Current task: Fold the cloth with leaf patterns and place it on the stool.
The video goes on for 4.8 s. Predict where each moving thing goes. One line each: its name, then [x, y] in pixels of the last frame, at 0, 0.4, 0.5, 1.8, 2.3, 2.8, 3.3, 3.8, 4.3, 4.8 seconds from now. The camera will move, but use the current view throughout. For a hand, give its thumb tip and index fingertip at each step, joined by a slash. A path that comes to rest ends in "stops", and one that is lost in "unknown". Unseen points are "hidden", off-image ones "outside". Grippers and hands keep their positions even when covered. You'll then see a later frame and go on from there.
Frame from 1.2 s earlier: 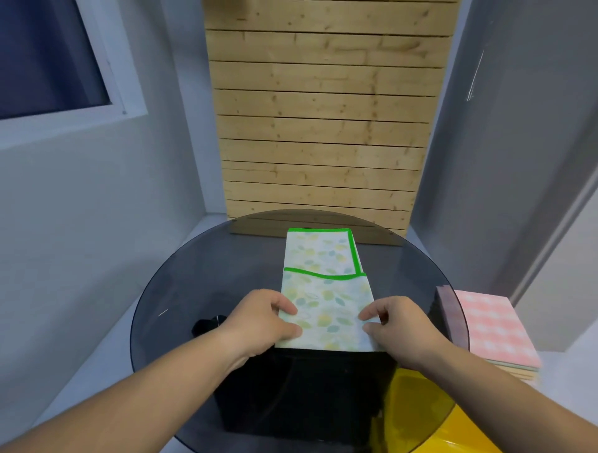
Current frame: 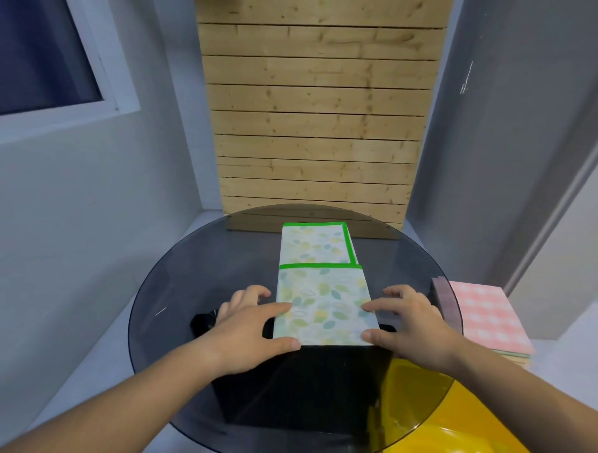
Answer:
leaf-patterned cloth with green trim: [322, 287] [321, 286] [320, 286] [323, 274] [319, 287] [316, 288] [314, 289] [313, 289] [324, 296] [430, 301]
left hand: [301, 340]/[293, 298] [307, 349]/[305, 301] [307, 348]/[307, 304] [286, 297]/[292, 290] [299, 297]/[282, 273] [303, 310]/[281, 279] [284, 311]/[278, 276] [282, 281]/[272, 271] [283, 289]/[290, 296] [395, 299]/[387, 272]
right hand: [360, 333]/[358, 307] [346, 351]/[348, 332] [349, 347]/[350, 331] [361, 250]/[360, 245] [340, 303]/[344, 289] [336, 311]/[345, 288] [365, 313]/[354, 296] [351, 273]/[355, 271] [362, 288]/[363, 269] [479, 297]/[476, 278]

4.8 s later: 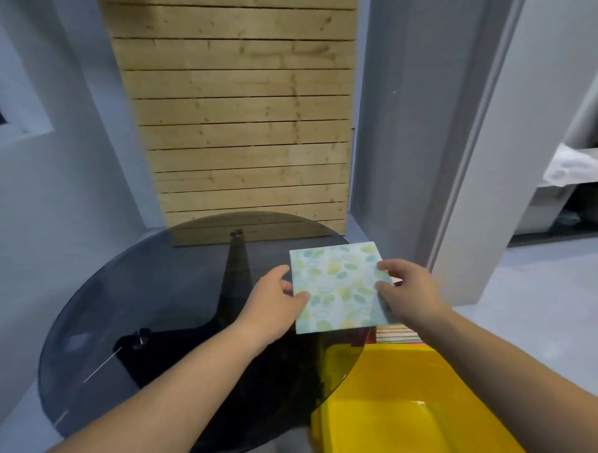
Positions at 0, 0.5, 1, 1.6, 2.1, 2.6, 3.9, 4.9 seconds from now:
leaf-patterned cloth with green trim: [340, 287] [445, 286] [400, 284] [401, 289] [402, 291] [401, 292] [425, 407] outside
stack of folded cloths with pink checked top: [397, 333] [397, 333] [397, 333] [397, 333] [425, 302] [424, 303] [444, 444] hidden
left hand: [307, 290]/[301, 266] [443, 298]/[402, 270] [396, 290]/[369, 276] [389, 281]/[358, 281] [396, 279]/[381, 293] [390, 287]/[375, 296] [416, 395]/[397, 390] [393, 409]/[378, 429]
right hand: [379, 276]/[377, 261] [480, 280]/[476, 268] [424, 279]/[424, 271] [422, 282]/[433, 280] [417, 280]/[414, 298] [416, 284]/[412, 296] [436, 393]/[428, 392] [411, 421]/[426, 446]

